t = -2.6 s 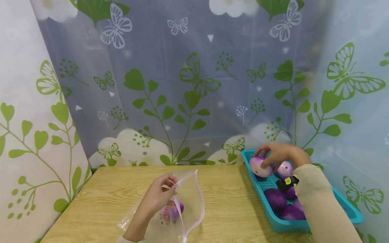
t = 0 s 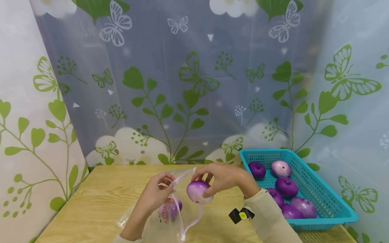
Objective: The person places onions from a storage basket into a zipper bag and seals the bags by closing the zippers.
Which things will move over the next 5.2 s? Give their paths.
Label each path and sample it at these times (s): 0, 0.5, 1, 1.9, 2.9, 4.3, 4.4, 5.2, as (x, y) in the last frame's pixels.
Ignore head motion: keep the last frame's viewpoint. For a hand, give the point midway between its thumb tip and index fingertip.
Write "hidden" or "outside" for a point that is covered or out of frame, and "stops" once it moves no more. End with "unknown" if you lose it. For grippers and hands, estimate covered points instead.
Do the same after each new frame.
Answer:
large pale purple onion: (200, 192) (196, 193) (194, 194) (190, 203) (181, 204) stops
right hand: (198, 186) (195, 187) (192, 188) (188, 194) (205, 175) (246, 164) (249, 163) (257, 162)

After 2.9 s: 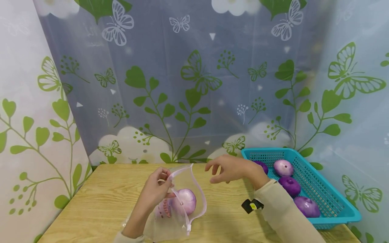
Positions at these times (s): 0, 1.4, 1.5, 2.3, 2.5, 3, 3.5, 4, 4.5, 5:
right hand: (207, 174) (248, 163) (251, 162) (259, 161) (258, 160) (255, 160) (257, 160) (255, 159) (255, 161) (253, 162)

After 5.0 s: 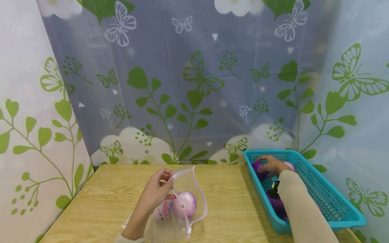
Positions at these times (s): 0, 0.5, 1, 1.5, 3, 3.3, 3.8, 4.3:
dark purple onion: (260, 169) (262, 170) (263, 169) (265, 162) (229, 166) (212, 178) (195, 189) (192, 193)
right hand: (255, 164) (256, 164) (259, 161) (262, 154) (225, 158) (209, 170) (193, 183) (191, 188)

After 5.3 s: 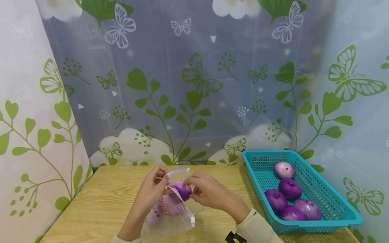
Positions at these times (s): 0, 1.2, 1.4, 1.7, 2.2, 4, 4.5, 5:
large pale purple onion: (173, 207) (164, 208) (165, 209) (165, 209) (166, 209) (164, 214) (164, 217) (163, 218)
left hand: (171, 173) (168, 171) (168, 171) (168, 171) (169, 171) (174, 177) (177, 183) (177, 184)
right hand: (188, 188) (182, 186) (181, 186) (186, 182) (202, 170) unknown

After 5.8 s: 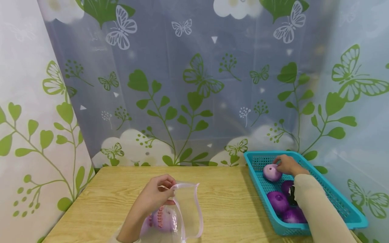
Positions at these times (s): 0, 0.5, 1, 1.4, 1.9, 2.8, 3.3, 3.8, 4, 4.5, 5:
small pale pink-purple onion: (272, 173) (267, 173) (266, 174) (267, 176) (267, 177) stops
right hand: (272, 164) (268, 164) (265, 166) (263, 169) (263, 169) (261, 170) (260, 171) (260, 171) stops

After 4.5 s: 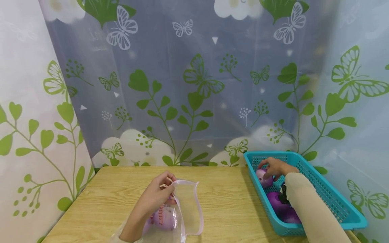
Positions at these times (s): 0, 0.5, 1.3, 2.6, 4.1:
small pale pink-purple onion: (264, 178) (264, 178) (264, 170) (247, 156) (220, 172)
right hand: (257, 171) (257, 172) (259, 164) (245, 151) (218, 166)

